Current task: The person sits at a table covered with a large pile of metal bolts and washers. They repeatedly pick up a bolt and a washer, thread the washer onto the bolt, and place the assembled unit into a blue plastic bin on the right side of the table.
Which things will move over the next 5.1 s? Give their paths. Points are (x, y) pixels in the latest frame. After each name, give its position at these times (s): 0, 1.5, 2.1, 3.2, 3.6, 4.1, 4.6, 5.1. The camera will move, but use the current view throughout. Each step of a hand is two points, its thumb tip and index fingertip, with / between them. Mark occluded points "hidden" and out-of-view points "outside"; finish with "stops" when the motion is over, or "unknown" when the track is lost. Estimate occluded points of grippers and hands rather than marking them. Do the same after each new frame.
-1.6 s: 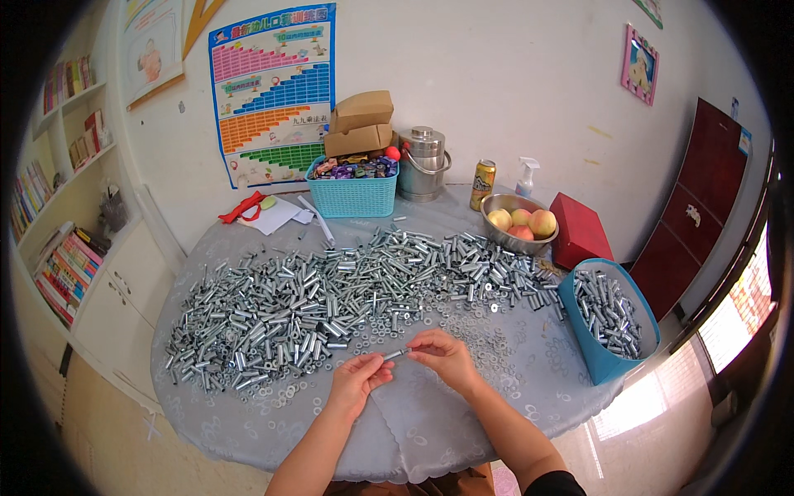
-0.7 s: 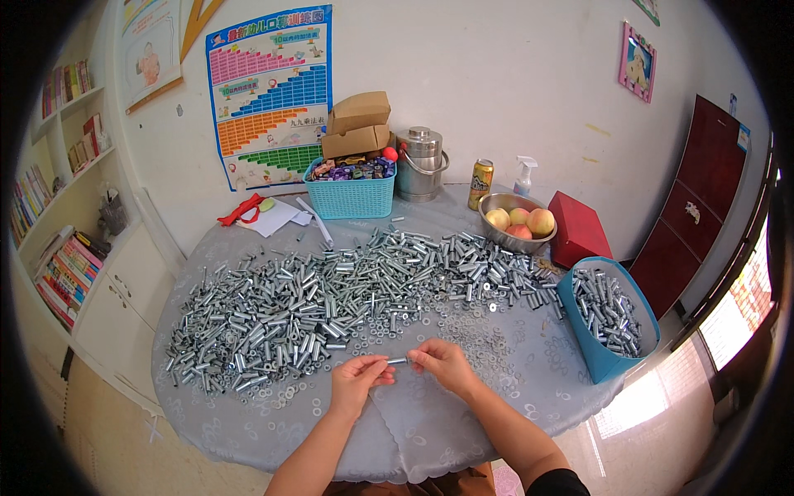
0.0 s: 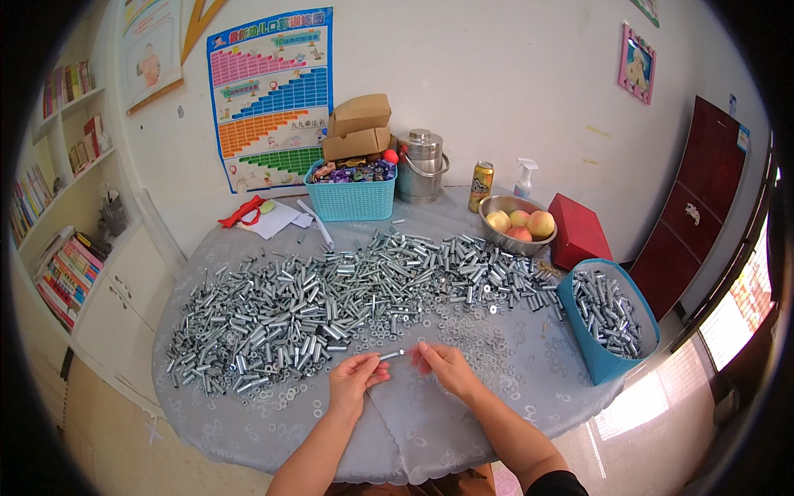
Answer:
metal expansion bolt: (391, 356) (597, 290) hidden hidden hidden hidden hidden hidden
metal sleeve: hidden hidden hidden (407, 316) (403, 352) (421, 339) (407, 349) hidden
right hand: (421, 345)/(410, 358) (595, 291)/(596, 287) (463, 296)/(472, 297) (407, 320)/(411, 312) (407, 358)/(406, 345) (420, 344)/(420, 336) (409, 356)/(407, 345) (426, 343)/(424, 333)

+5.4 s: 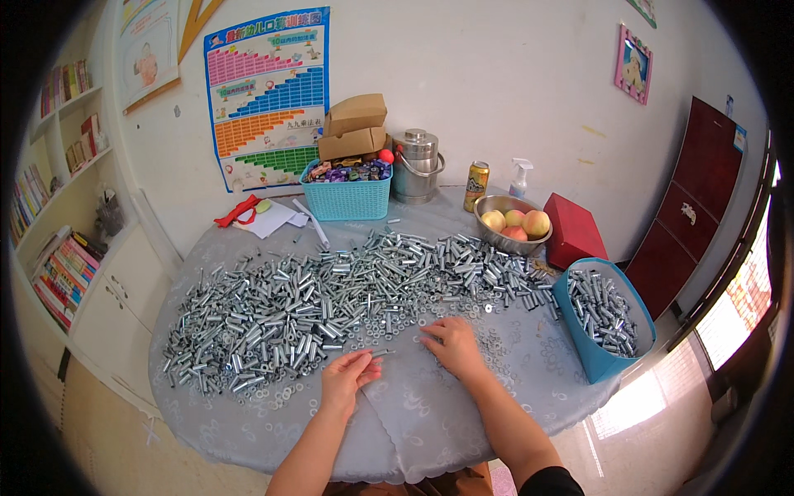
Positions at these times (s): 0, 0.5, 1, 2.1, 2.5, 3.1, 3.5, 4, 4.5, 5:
metal expansion bolt: (377, 353) (375, 355) (378, 355) (389, 358) (387, 358) (388, 358) (362, 354) (340, 347) (372, 348) (384, 359)
small metal nut: hidden hidden hidden hidden hidden hidden hidden hidden (393, 338) (398, 358)
left hand: (365, 357)/(370, 351) (364, 357)/(369, 351) (366, 358)/(371, 353) (374, 361)/(377, 357) (373, 361)/(378, 358) (375, 362)/(380, 360) (353, 352)/(360, 350) (329, 341)/(335, 339) (357, 352)/(362, 350) (369, 358)/(373, 355)
right hand: (428, 340)/(428, 331) (434, 339)/(436, 332) (445, 366)/(444, 355) (409, 357)/(413, 351) (405, 364)/(406, 353) (408, 359)/(406, 350) (406, 354)/(402, 342) (371, 361)/(375, 349) (396, 348)/(394, 335) (400, 353)/(399, 358)

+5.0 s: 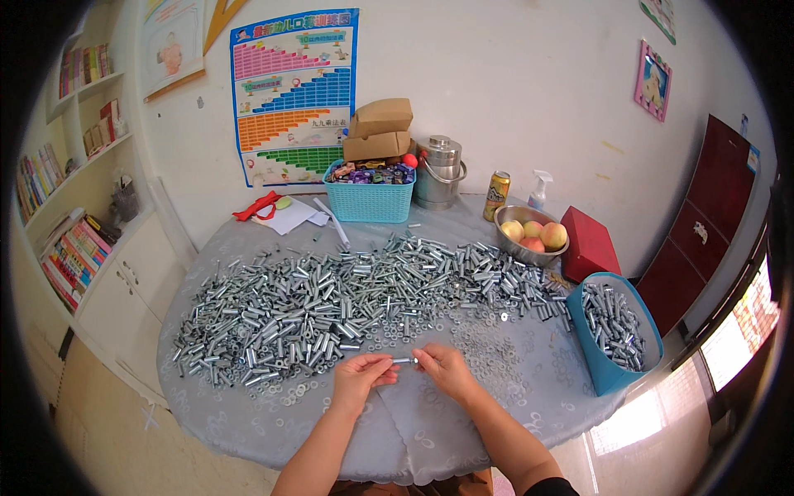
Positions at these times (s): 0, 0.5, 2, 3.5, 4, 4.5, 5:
metal expansion bolt: (401, 361) (393, 353) (614, 331) hidden hidden hidden hidden
metal expansion bolt: hidden hidden hidden hidden (290, 365) (321, 348) (364, 358)
left hand: (386, 359)/(389, 357) (379, 355)/(382, 353) (354, 342)/(359, 341) (262, 348)/(260, 342) (289, 367)/(290, 363) (324, 352)/(321, 340) (353, 357)/(353, 355)
right hand: (416, 356)/(415, 361) (425, 347)/(412, 356) (608, 329)/(609, 325) (404, 355)/(405, 346) (401, 365)/(401, 352) (401, 363)/(400, 346) (403, 363)/(405, 351)

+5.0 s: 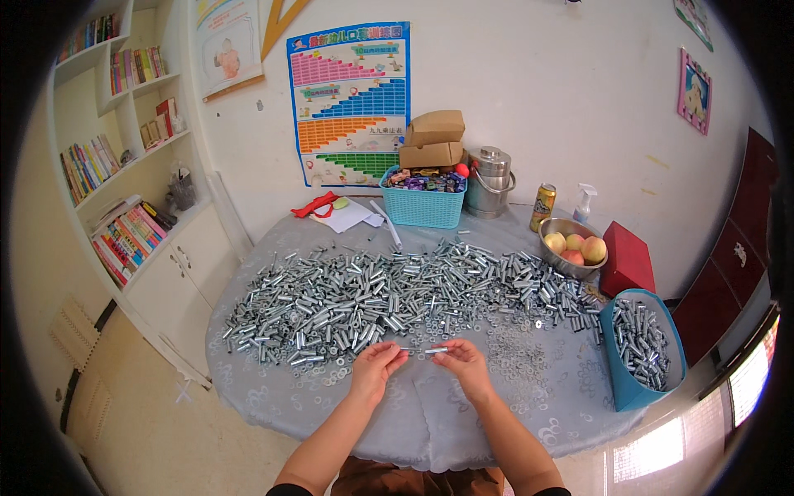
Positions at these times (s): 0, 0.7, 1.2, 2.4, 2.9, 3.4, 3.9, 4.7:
metal expansion bolt: (403, 350) (420, 363) (395, 356) (403, 359) (408, 361) (402, 356) (407, 359) (401, 355)
left hand: (394, 348)/(394, 346) (410, 360)/(413, 363) (387, 351)/(390, 351) (393, 359)/(394, 359) (396, 362)/(398, 362) (390, 358)/(392, 359) (393, 360)/(395, 361) (387, 357)/(390, 358)
right hand: (439, 357)/(442, 347) (428, 366)/(431, 355) (433, 358)/(434, 348) (427, 357)/(431, 357) (424, 362)/(424, 352) (433, 368)/(435, 361) (424, 362)/(424, 354) (428, 368)/(425, 355)

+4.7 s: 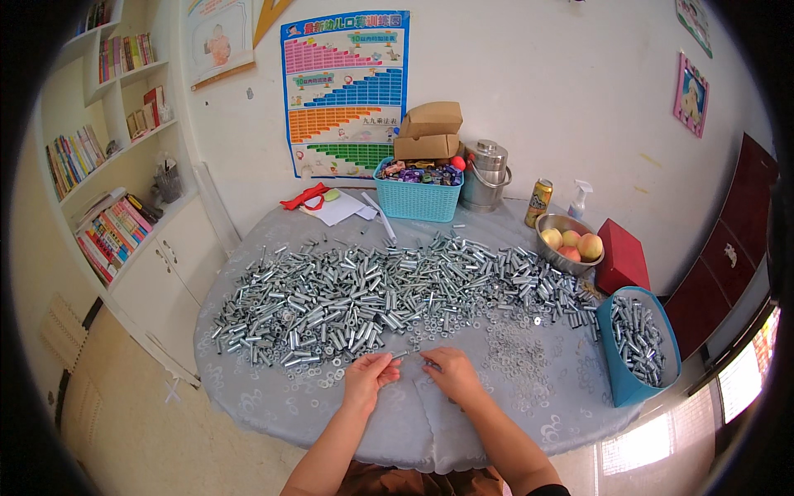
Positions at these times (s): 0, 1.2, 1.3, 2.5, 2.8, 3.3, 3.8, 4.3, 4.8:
metal expansion bolt: (399, 355) (409, 363) (410, 364) (406, 360) (414, 360) (521, 322) (614, 331) hidden hidden
left hand: (386, 356)/(388, 357) (395, 362)/(396, 362) (395, 362)/(397, 363) (393, 358)/(392, 359) (398, 361)/(398, 360) (391, 357)/(395, 355) (377, 350)/(380, 349) (340, 339)/(343, 334) (358, 347)/(354, 342)
right hand: (427, 367)/(424, 354) (426, 366)/(424, 357) (427, 366)/(424, 357) (440, 350)/(427, 362) (436, 352)/(428, 356) (519, 333)/(524, 321) (607, 333)/(611, 325) (425, 324)/(417, 315) (416, 320)/(414, 319)

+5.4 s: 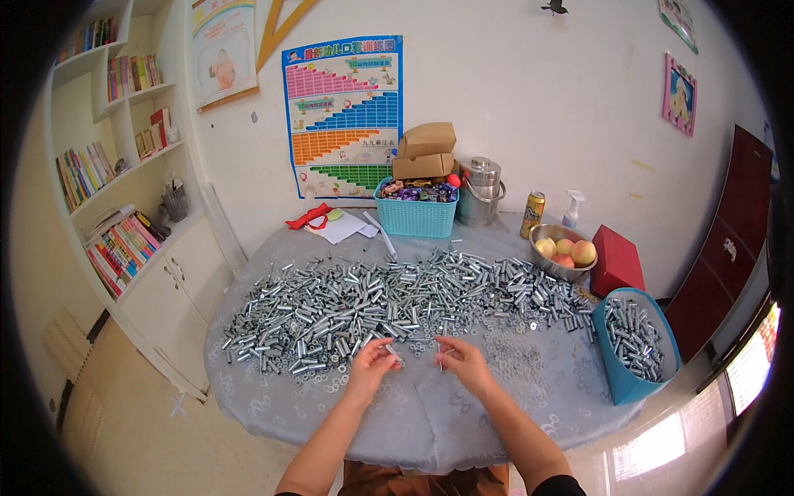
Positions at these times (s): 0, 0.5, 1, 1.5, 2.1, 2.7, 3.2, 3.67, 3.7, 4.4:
metal expansion bolt: (439, 356) (422, 370) (419, 371) (409, 367) (290, 366) (295, 372) (331, 387) (338, 388) (339, 388) (350, 386)
metal sleeve: (392, 351) (406, 366) (438, 364) hidden hidden hidden hidden hidden hidden hidden
left hand: (391, 356)/(389, 344) (406, 368)/(406, 359) (415, 377)/(413, 370) (415, 375)/(411, 362) (296, 367)/(289, 361) (298, 377)/(292, 371) (321, 388)/(319, 383) (327, 390)/(328, 389) (328, 390)/(329, 389) (336, 389)/(342, 388)
right hand: (438, 354)/(435, 343) (426, 373)/(426, 368) (430, 368)/(431, 352) (421, 371)/(416, 349) (340, 397)/(327, 384) (335, 425)/(324, 408) (380, 387)/(378, 379) (369, 394)/(370, 388) (369, 394)/(370, 388) (366, 383)/(365, 378)

